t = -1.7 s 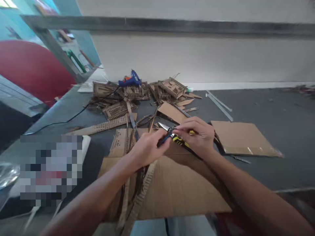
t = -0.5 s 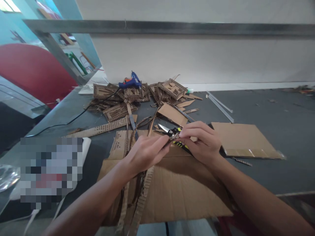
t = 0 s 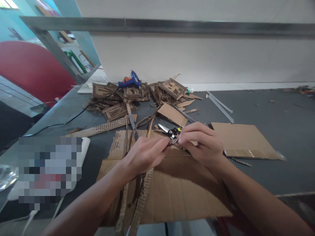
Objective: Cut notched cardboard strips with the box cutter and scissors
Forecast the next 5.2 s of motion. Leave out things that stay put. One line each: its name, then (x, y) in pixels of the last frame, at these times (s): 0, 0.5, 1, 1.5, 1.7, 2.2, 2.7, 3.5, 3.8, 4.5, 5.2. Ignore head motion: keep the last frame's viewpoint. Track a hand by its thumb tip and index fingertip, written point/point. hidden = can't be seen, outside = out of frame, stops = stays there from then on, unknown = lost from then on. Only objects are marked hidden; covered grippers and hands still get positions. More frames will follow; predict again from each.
long corrugated cardboard strip: (145, 190) (144, 190) (145, 189) (144, 190) (144, 189) (146, 189) (152, 189) (205, 116) (277, 18) (178, 105) (183, 99)
left hand: (167, 146)/(168, 147) (168, 146)/(166, 148) (167, 144)/(170, 142) (167, 143)/(168, 145) (166, 143)/(166, 147) (167, 142)/(168, 143) (163, 141)/(164, 139) (164, 130)/(167, 129) (162, 127)/(165, 130) (168, 138)/(170, 138) (167, 142)/(169, 143)
right hand: (180, 137)/(179, 144) (178, 139)/(177, 143) (177, 140)/(172, 145) (177, 137)/(173, 140) (175, 138)/(172, 140) (173, 137)/(175, 136) (160, 138)/(167, 135) unknown

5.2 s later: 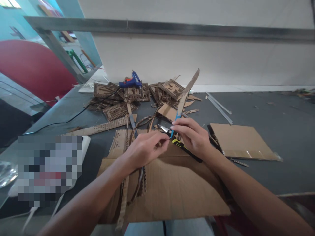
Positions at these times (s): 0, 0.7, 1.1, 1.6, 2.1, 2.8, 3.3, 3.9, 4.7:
long corrugated cardboard strip: (183, 100) (164, 97) (144, 105) (141, 104) (143, 104) (143, 106) (143, 105) (143, 105) (147, 105)
small scrap of blue tape: (174, 127) (166, 117) (157, 119) (157, 120) stops
left hand: (166, 142)/(169, 142) (163, 134)/(165, 136) (163, 134)/(166, 134) (166, 134)/(166, 135) (165, 133)/(166, 134) (165, 136)/(166, 136) stops
right hand: (180, 132)/(169, 130) (170, 135)/(166, 133) (170, 134)/(164, 133) (171, 133)/(168, 134) (170, 133)/(168, 133) (171, 136)/(166, 135) (172, 135)/(168, 137) (171, 132)/(170, 134) (169, 135)/(168, 134)

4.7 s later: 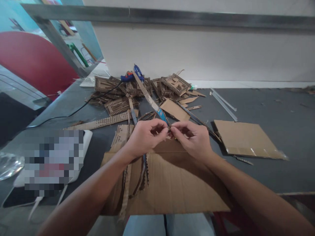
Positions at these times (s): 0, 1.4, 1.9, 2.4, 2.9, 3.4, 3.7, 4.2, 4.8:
long corrugated cardboard strip: (150, 99) (162, 102) (171, 87) (165, 91) (142, 98) (138, 95) (139, 92) (195, 54) (191, 106)
small scrap of blue tape: (162, 115) (168, 117) (170, 113) (169, 114) (163, 117) (163, 117) (163, 116) (168, 115) (172, 122)
left hand: (167, 130)/(167, 133) (165, 130)/(165, 132) (166, 130)/(168, 127) (167, 131)/(170, 129) (167, 131)/(169, 130) (165, 129)/(168, 129) (167, 130)/(168, 128) (168, 127)/(167, 118) (166, 129)/(168, 126)
right hand: (172, 130)/(171, 129) (174, 130)/(175, 131) (175, 131)/(174, 133) (171, 130)/(172, 124) (174, 128)/(169, 125) (179, 128)/(174, 126) (178, 127)/(174, 126) (171, 132)/(171, 129) (174, 128)/(173, 131)

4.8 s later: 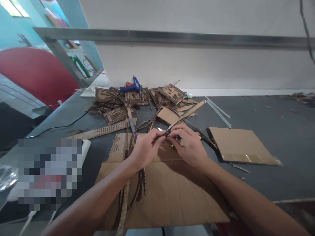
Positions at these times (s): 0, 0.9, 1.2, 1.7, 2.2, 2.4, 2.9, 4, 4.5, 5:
long corrugated cardboard strip: (186, 115) (183, 101) (184, 105) (183, 108) (190, 112) (193, 109) (182, 104) (183, 106) (184, 92) (199, 97)
small scrap of blue tape: (168, 130) (169, 129) (168, 131) (168, 132) (167, 132) (169, 131) (169, 129) (248, 91) hidden hidden
left hand: (163, 137)/(165, 134) (164, 138)/(168, 129) (163, 139)/(169, 131) (164, 139)/(170, 132) (162, 137)/(167, 133) (162, 137)/(168, 133) (166, 139)/(168, 131) (159, 131)/(158, 130) (159, 130)/(158, 128) (162, 135)/(164, 134)
right hand: (170, 136)/(170, 139) (171, 137)/(169, 141) (172, 138)/(169, 142) (173, 138)/(173, 143) (174, 136)/(176, 139) (171, 137)/(173, 136) (173, 137)/(171, 141) (246, 96)/(256, 98) unknown

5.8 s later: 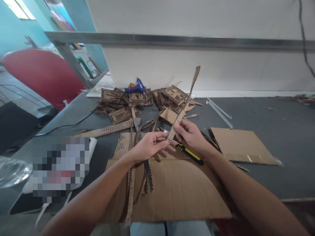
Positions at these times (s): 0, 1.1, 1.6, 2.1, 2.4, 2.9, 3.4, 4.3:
long corrugated cardboard strip: (186, 106) (195, 124) (199, 139) (202, 139) (196, 131) (169, 96) (158, 100) (184, 99)
left hand: (175, 143)/(176, 141) (171, 139)/(171, 144) (169, 138)/(166, 149) (170, 140)/(165, 150) (168, 135)/(166, 143) (168, 134)/(166, 134) (166, 137)/(167, 136) (166, 137)/(167, 136)
right hand: (175, 125)/(177, 130) (171, 138)/(166, 140) (169, 143)/(165, 142) (168, 145)/(164, 145) (171, 138)/(169, 141) (174, 133)/(169, 132) (171, 136)/(168, 133) (174, 133)/(172, 135)

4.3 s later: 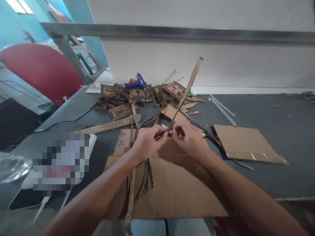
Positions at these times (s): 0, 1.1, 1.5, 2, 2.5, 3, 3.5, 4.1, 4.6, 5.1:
long corrugated cardboard strip: (186, 94) (173, 106) (172, 106) (175, 106) (177, 106) (175, 106) (179, 108) (177, 108) (179, 108) (180, 106)
left hand: (167, 134)/(167, 133) (168, 132)/(166, 130) (168, 132)/(167, 131) (168, 133)/(168, 132) (168, 133)/(166, 132) (172, 136)/(169, 128) (172, 134)/(173, 131) (171, 136)/(173, 133) (171, 136)/(172, 131) (172, 134)/(171, 127)

